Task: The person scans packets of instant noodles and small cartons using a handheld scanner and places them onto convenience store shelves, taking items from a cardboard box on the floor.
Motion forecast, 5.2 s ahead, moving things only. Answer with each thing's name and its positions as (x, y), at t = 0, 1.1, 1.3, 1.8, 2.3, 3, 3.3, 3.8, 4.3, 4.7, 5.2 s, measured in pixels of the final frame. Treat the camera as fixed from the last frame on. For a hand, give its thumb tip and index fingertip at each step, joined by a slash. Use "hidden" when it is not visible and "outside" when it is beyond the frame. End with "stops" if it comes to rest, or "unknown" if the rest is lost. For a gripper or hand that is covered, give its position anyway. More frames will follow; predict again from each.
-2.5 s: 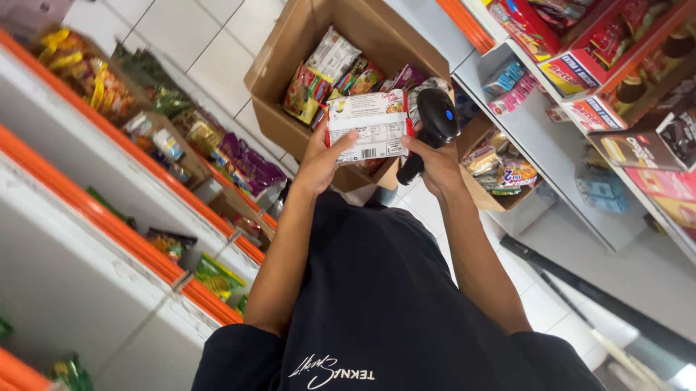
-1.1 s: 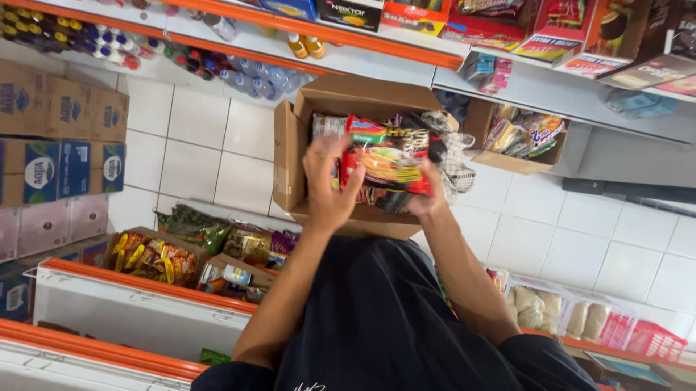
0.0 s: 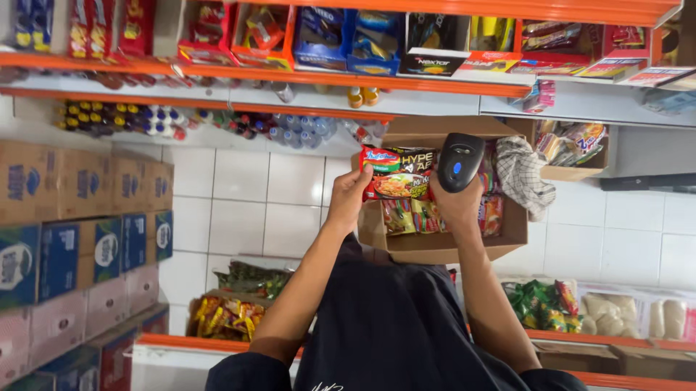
black handheld barcode scanner: (460, 162) (252, 18) outside outside (269, 13) (419, 232) (422, 228) (417, 232) (429, 232) (449, 203) (469, 208)
red and black noodle packet: (398, 174) outside outside outside outside hidden hidden hidden hidden hidden hidden
purple Rendang noodle packet: (383, 163) (383, 163) (383, 163) (383, 163) (383, 163) (383, 163) (383, 163) (507, 164) (484, 175) (479, 175) (499, 166)
left hand: (367, 169)/(382, 170) outside outside outside outside (382, 185)/(383, 180) (368, 184)/(368, 174) (443, 172)/(429, 165) (416, 178)/(414, 163) (415, 183)/(433, 188) (430, 182)/(427, 148)
right hand: (431, 175)/(440, 167) (257, 31)/outside (251, 22)/outside (248, 7)/outside (267, 47)/outside (411, 226)/(404, 217) (415, 225)/(405, 214) (409, 230)/(399, 219) (423, 227)/(411, 220) (429, 203)/(430, 202) (449, 210)/(452, 206)

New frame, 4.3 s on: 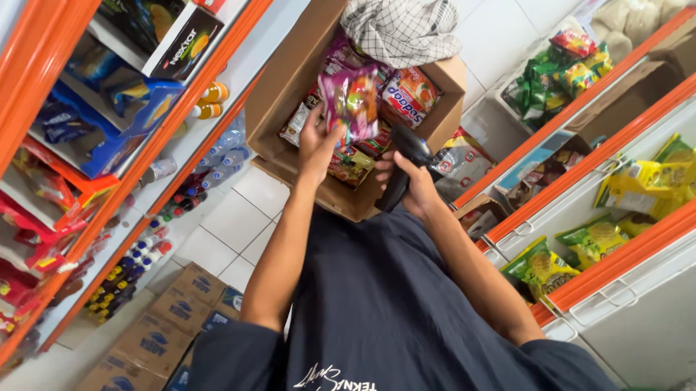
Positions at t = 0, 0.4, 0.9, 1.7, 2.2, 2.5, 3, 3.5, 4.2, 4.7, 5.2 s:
black handheld barcode scanner: (410, 149) (394, 108) (411, 101) (383, 109) (397, 49) outside outside outside outside hidden hidden
purple Rendang noodle packet: (350, 102) (323, 141) (324, 115) (290, 130) (293, 117) (314, 76) outside outside hidden hidden hidden
left hand: (340, 127)/(326, 111) (327, 156)/(340, 149) (342, 133)/(309, 99) (314, 140)/(300, 123) (323, 127)/(317, 109) (339, 102)/(328, 82) (389, 19)/(374, 7) outside outside unknown
right hand: (397, 155)/(386, 155) (374, 135)/(379, 126) (391, 129)/(395, 114) (391, 124)/(380, 98) (386, 87)/(385, 72) (404, 16)/(407, 5) outside outside outside unknown

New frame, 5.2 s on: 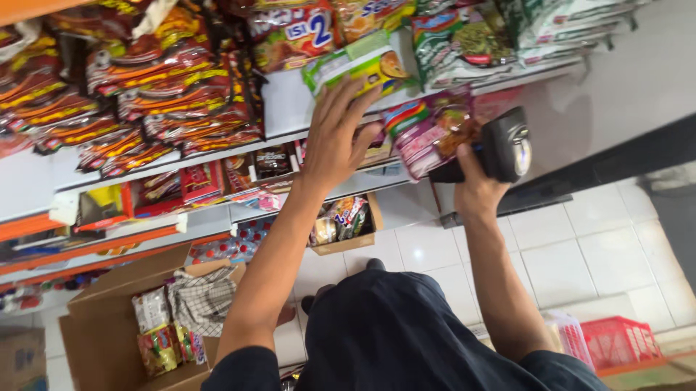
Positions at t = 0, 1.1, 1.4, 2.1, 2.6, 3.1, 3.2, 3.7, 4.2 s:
black handheld barcode scanner: (505, 147) (444, 91) (422, 84) (404, 126) (383, 177) (248, 276) (236, 285) (230, 283) (220, 278)
purple Rendang noodle packet: (431, 131) (381, 91) (369, 65) (376, 66) (344, 97) stops
purple Rendang noodle packet: (164, 273) (164, 273) (164, 273) (164, 273) (164, 273) (164, 273) (164, 273) (198, 279) (164, 305)
left hand: (376, 125)/(378, 87) (352, 31)/(347, 24) (384, 101)/(355, 33) (381, 104)/(351, 52) (322, 161)/(305, 131) (218, 316)/(217, 309) (206, 327)/(203, 322) (215, 285)/(198, 284) (150, 321)/(160, 313)
right hand: (457, 149)/(479, 123) (412, 103)/(424, 93) (411, 100)/(433, 74) (406, 142)/(415, 93) (362, 179)/(373, 156) (247, 294)/(245, 287) (236, 302)/(234, 296) (224, 295)/(225, 282) (213, 296)/(217, 282)

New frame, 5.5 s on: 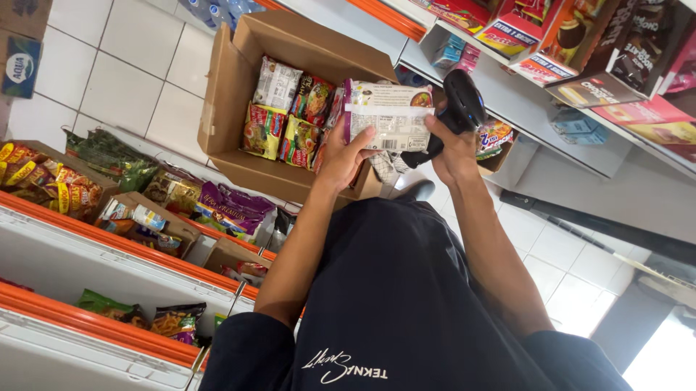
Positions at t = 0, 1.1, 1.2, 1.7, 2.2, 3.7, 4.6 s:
black handheld barcode scanner: (461, 102) (545, 175) (587, 182) outside outside (455, 175) (397, 129)
purple Rendang noodle packet: (389, 116) (505, 134) (553, 156) outside outside hidden hidden
left hand: (369, 130)/(368, 111) (489, 156)/(489, 127) (538, 181)/(537, 135) outside outside (424, 201)/(421, 185) (345, 136)/(321, 118)
right hand: (427, 123)/(442, 105) (509, 180)/(516, 166) (546, 187)/(566, 165) outside outside (442, 193)/(437, 174) (380, 147)/(390, 139)

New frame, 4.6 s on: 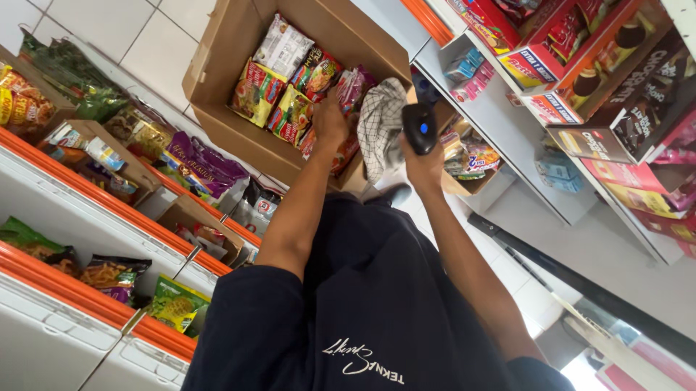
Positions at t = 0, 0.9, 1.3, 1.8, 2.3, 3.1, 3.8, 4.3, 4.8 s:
black handheld barcode scanner: (420, 128) (431, 130) (482, 132) (510, 187) (533, 237) outside outside outside outside
purple Rendang noodle packet: (353, 91) (373, 120) (421, 106) (477, 131) (532, 184) outside outside outside outside
white checkered cloth: (381, 125) (401, 105) (394, 115) (403, 99) (409, 144) stops
left hand: (355, 117)/(336, 89) (337, 116)/(366, 126) (351, 97)/(395, 96) (447, 140)/(456, 120) (502, 185)/(512, 176) outside outside outside outside
right hand: (398, 140)/(408, 136) (398, 134)/(412, 123) (449, 127)/(470, 120) (490, 187)/(508, 180) (509, 243)/(525, 229) outside outside outside outside

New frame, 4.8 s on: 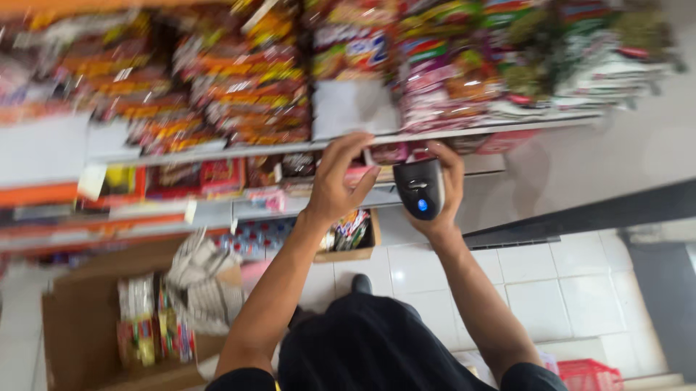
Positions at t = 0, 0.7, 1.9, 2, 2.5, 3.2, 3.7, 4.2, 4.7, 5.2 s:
black handheld barcode scanner: (420, 189) (223, 290) (216, 268) (224, 257) (207, 239) (207, 229) (198, 237) (198, 238) (178, 273) (199, 227)
white and orange Mie Sedaap packet: (179, 340) (179, 340) (186, 298) (174, 292) (174, 262) (166, 256) (155, 256) (131, 259) (126, 260) (153, 256)
left hand: (374, 169)/(361, 135) (232, 307)/(197, 300) (177, 302)/(176, 297) (162, 298)/(164, 289) (135, 274)/(153, 255) (159, 272)/(151, 256) (161, 270)/(163, 260) (145, 269)/(141, 258) (139, 270)/(135, 262) (150, 272)/(124, 260)
right hand: (406, 179)/(431, 155) (223, 304)/(214, 286) (214, 283)/(216, 265) (220, 280)/(225, 265) (191, 264)/(198, 244) (198, 252)/(200, 236) (186, 265)/(191, 244) (190, 253)/(193, 252) (170, 296)/(178, 287) (179, 257)/(194, 222)

